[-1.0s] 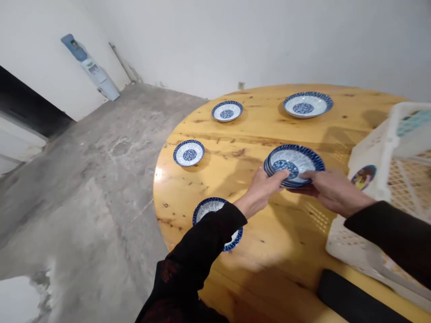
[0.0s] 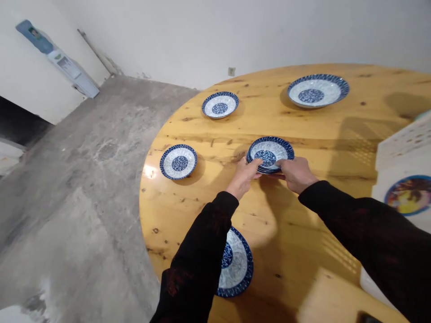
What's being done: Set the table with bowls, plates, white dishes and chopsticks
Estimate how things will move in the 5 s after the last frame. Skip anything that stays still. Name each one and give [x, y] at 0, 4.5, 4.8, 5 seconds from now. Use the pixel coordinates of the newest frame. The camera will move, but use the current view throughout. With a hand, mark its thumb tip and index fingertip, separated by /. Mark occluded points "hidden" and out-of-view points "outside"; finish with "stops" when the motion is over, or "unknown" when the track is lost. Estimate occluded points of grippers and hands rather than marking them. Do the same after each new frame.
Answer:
blue and white patterned bowl: [271, 153] [226, 258] [234, 256] [230, 257]
left hand: [263, 161]/[261, 158] [214, 236]/[217, 241] [218, 237]/[221, 240] [219, 238]/[220, 238]

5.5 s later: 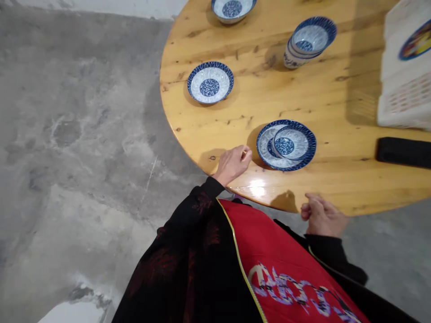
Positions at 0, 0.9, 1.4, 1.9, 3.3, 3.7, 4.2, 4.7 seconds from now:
blue and white patterned bowl: [291, 144] [291, 144] [291, 144] hidden [274, 138] stops
left hand: [249, 152]/[251, 156] [242, 190]/[244, 190] [252, 198]/[253, 199] [258, 201]/[250, 199] [251, 201]/[241, 199] [256, 202]/[249, 201] [235, 212]/[237, 212] [206, 202]/[208, 202]
right hand: [306, 198]/[304, 196] [279, 194]/[273, 192] [268, 187]/[258, 180] unknown

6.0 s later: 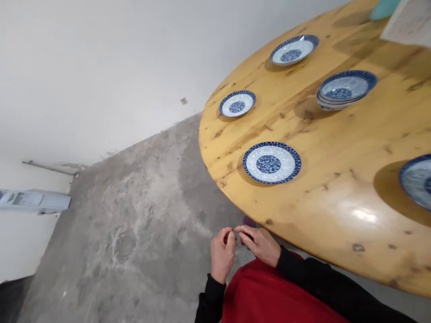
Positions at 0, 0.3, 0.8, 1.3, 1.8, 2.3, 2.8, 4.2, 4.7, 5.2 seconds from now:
blue and white patterned bowl: [345, 88] [345, 88] [345, 88] [345, 88] [345, 88] [346, 81] [338, 97] [279, 163] stops
left hand: [232, 233]/[237, 233] [225, 199]/[231, 201] [231, 159]/[235, 164] [247, 118]/[249, 124] [305, 86]/[306, 85] [322, 79]/[327, 75] [298, 96]/[316, 85] [252, 143]/[264, 146] [249, 144]/[260, 147] [245, 143]/[255, 146]
right hand: [240, 234]/[232, 236] [230, 202]/[223, 205] [242, 173]/[239, 174] [291, 141]/[291, 144] [358, 96]/[356, 98] [361, 88]/[363, 88] [339, 109]/[338, 110] [276, 167]/[284, 170] stops

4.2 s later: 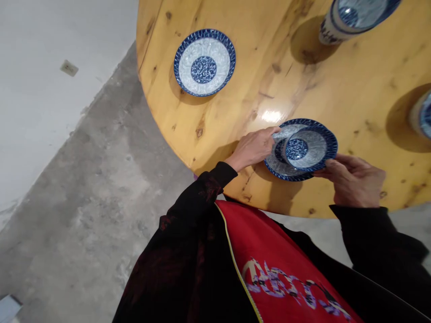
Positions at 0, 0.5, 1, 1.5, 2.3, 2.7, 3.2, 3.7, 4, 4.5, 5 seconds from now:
blue and white patterned bowl: [306, 148] [306, 148] [305, 148] [289, 147] stops
left hand: [271, 138]/[283, 134] [269, 141]/[278, 138] [263, 142]/[272, 138] [247, 154]/[258, 149] [233, 200]/[239, 193] [232, 230]/[238, 221] [222, 236]/[227, 224] [156, 207]/[164, 197] [129, 191]/[139, 184] [131, 150]/[144, 148] [146, 72]/[157, 78]
right hand: [323, 162]/[325, 158] [320, 164]/[323, 162] [328, 167]/[330, 163] [301, 199]/[304, 195] [259, 221]/[258, 215] [265, 238]/[261, 227] [251, 237]/[248, 225] [187, 212]/[188, 204] [157, 198]/[161, 192] [149, 159]/[157, 159] [176, 83]/[179, 95]

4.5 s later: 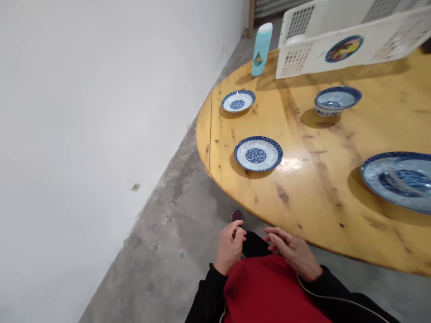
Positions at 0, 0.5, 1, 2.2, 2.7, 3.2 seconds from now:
blue and white patterned bowl: [337, 99] [337, 99] [337, 99] [337, 91] [337, 77] [264, 142]
left hand: [239, 229]/[245, 224] [232, 165]/[236, 166] [243, 138]/[249, 142] [319, 89]/[324, 87] [297, 70]/[325, 74] [251, 131]/[259, 137]
right hand: [266, 234]/[264, 233] [263, 163]/[259, 170] [269, 145]/[268, 151] unknown

